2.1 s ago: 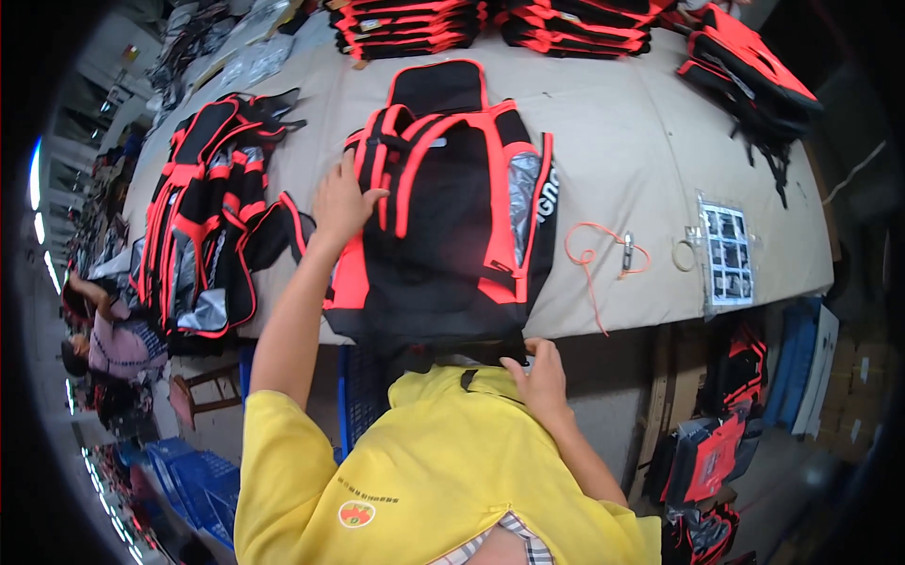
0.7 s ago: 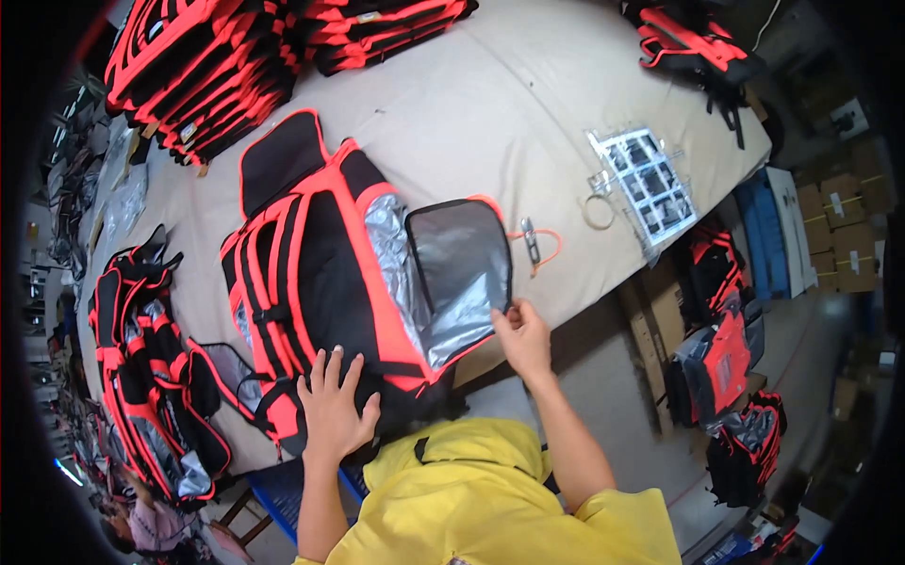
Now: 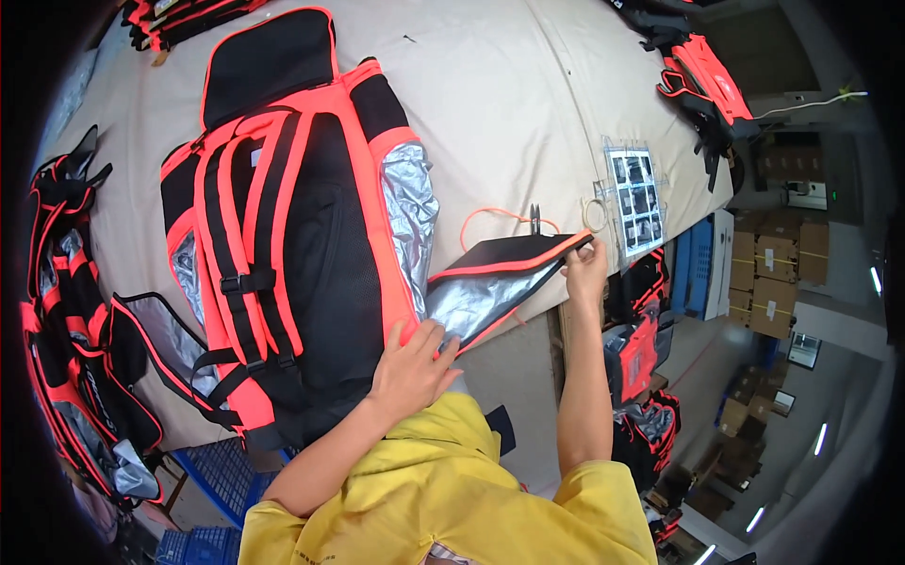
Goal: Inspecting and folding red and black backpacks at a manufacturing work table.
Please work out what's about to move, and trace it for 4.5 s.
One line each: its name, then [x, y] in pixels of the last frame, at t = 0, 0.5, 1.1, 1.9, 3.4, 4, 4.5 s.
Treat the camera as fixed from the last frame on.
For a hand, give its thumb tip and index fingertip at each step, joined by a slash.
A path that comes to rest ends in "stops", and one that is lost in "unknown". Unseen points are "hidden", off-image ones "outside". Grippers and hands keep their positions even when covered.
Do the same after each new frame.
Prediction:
red and black backpack: [294, 247] [310, 242] [315, 245] [311, 263] [312, 258] [306, 259] [321, 248]
thread snips with orange cord: [534, 220] [534, 220] [550, 222] [480, 332] [493, 304] [512, 323] [559, 240]
left hand: [456, 375]/[453, 342] [458, 347]/[452, 340] [453, 365]/[448, 348] [457, 361]/[453, 343] [461, 362]/[459, 341] [458, 364]/[456, 364] [429, 333]/[426, 329]
right hand: [564, 244]/[578, 236] [547, 252]/[564, 244] [541, 235]/[547, 226] [488, 338]/[485, 319] [481, 307]/[497, 318] [492, 324]/[500, 343] [561, 246]/[567, 242]

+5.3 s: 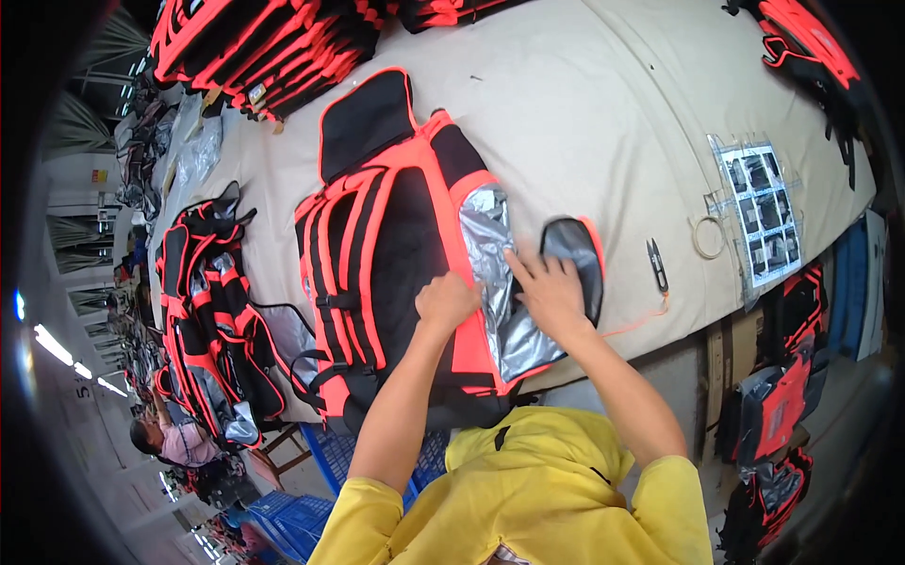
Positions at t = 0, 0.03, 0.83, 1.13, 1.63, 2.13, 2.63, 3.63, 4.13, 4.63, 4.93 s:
red and black backpack: [399, 275] [398, 278] [355, 311] [332, 341] [376, 293] [399, 295] [402, 294] [360, 325] [380, 314] [368, 310] [380, 295]
left hand: [481, 287]/[453, 291] [480, 288]/[454, 294] [294, 344]/[304, 305] [279, 369]/[280, 333] [412, 298]/[408, 284] [457, 308]/[447, 313] [483, 283]/[470, 294] [338, 434]/[310, 411] [375, 428]/[354, 415] [361, 419]/[345, 407] [367, 411]/[351, 392]
right hand: [527, 294]/[513, 254] [531, 297]/[525, 253] [567, 419]/[565, 417] [560, 433]/[559, 431] [585, 359]/[586, 360] [523, 324]/[520, 300] [524, 331]/[523, 311] [504, 346]/[488, 321] [488, 391]/[475, 349] [491, 429]/[475, 385] [526, 412]/[496, 364]

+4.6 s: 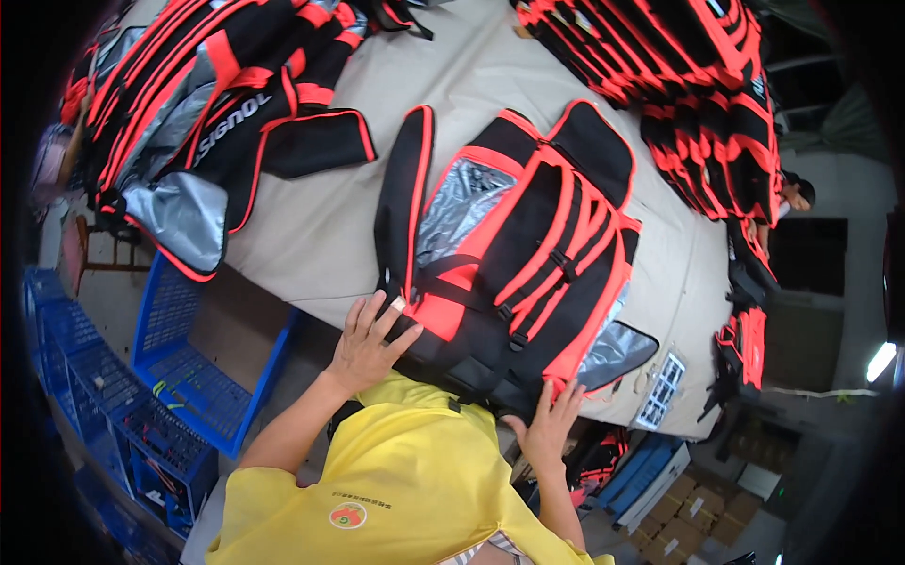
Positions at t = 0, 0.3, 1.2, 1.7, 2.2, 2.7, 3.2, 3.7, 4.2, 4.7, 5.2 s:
red and black backpack: [526, 268] [523, 260] [540, 262] [518, 257] [526, 261] [525, 256] [526, 261] [527, 260] [556, 271] [680, 289] [577, 264]
left hand: [394, 342]/[418, 326] [407, 338]/[432, 314] [433, 302]/[439, 280] [471, 254]/[454, 229] [472, 238]/[460, 223] [464, 235]/[462, 225] [460, 242]/[456, 226] [459, 241]/[459, 227] [497, 324]/[534, 301] [566, 362]/[599, 348] [503, 386]/[496, 383]
right hand: [512, 417]/[552, 381] [521, 414]/[549, 372] [552, 386]/[567, 369] [567, 325]/[582, 324] [573, 315]/[593, 318] [491, 384]/[467, 384] [489, 366]/[464, 373] [494, 373]/[467, 378] [508, 370]/[492, 370] [708, 332]/[711, 315] [507, 361]/[523, 316]

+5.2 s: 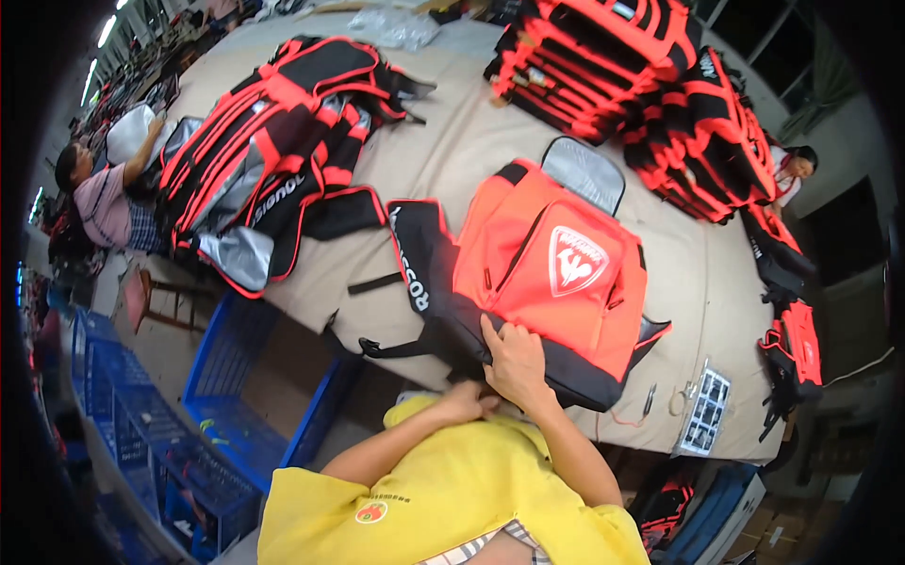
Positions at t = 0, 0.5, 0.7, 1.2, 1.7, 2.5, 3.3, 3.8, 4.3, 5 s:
red and black backpack: [544, 275] [549, 291] [550, 285] [525, 297] [528, 294] [512, 283] [519, 286] [525, 294] [542, 285] [542, 289]
left hand: [500, 399]/[497, 400] [449, 330]/[453, 298] [485, 279]/[464, 263] [411, 380]/[433, 358] [474, 318]/[468, 305] [459, 315]/[451, 314] [461, 306]/[453, 316] [463, 303]/[464, 313] [530, 226]/[522, 219] [523, 226]/[526, 233]
right hand: [490, 366]/[493, 318] [565, 399]/[597, 368] [584, 334]/[606, 327] [532, 422]/[554, 404] [574, 346]/[573, 341] [532, 341]/[543, 327] [559, 357]/[559, 361] [584, 336]/[573, 337] [600, 254]/[599, 251] [608, 267]/[596, 262]

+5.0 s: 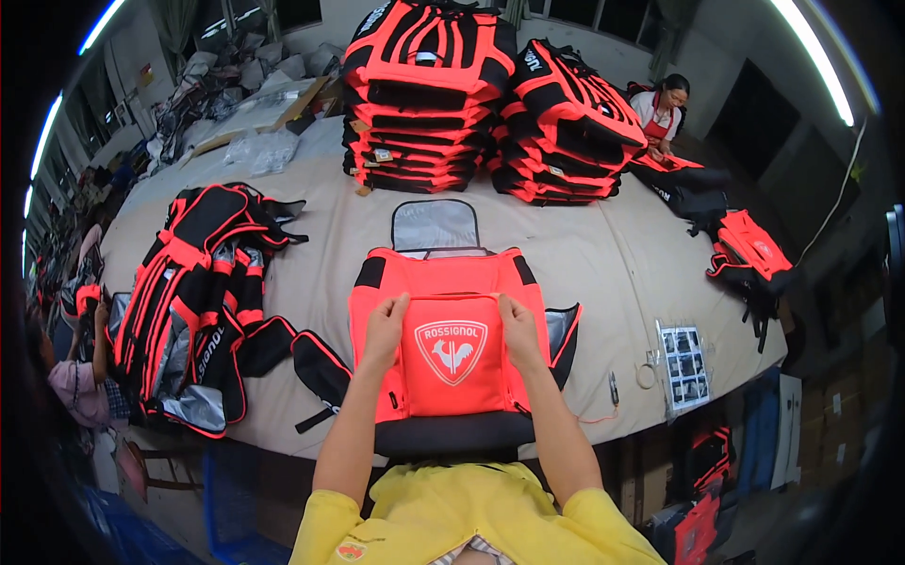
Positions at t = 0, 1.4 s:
left hand: [407, 300]/[414, 304] [404, 322]/[418, 321]
right hand: [500, 298]/[489, 298] [527, 311]/[513, 315]

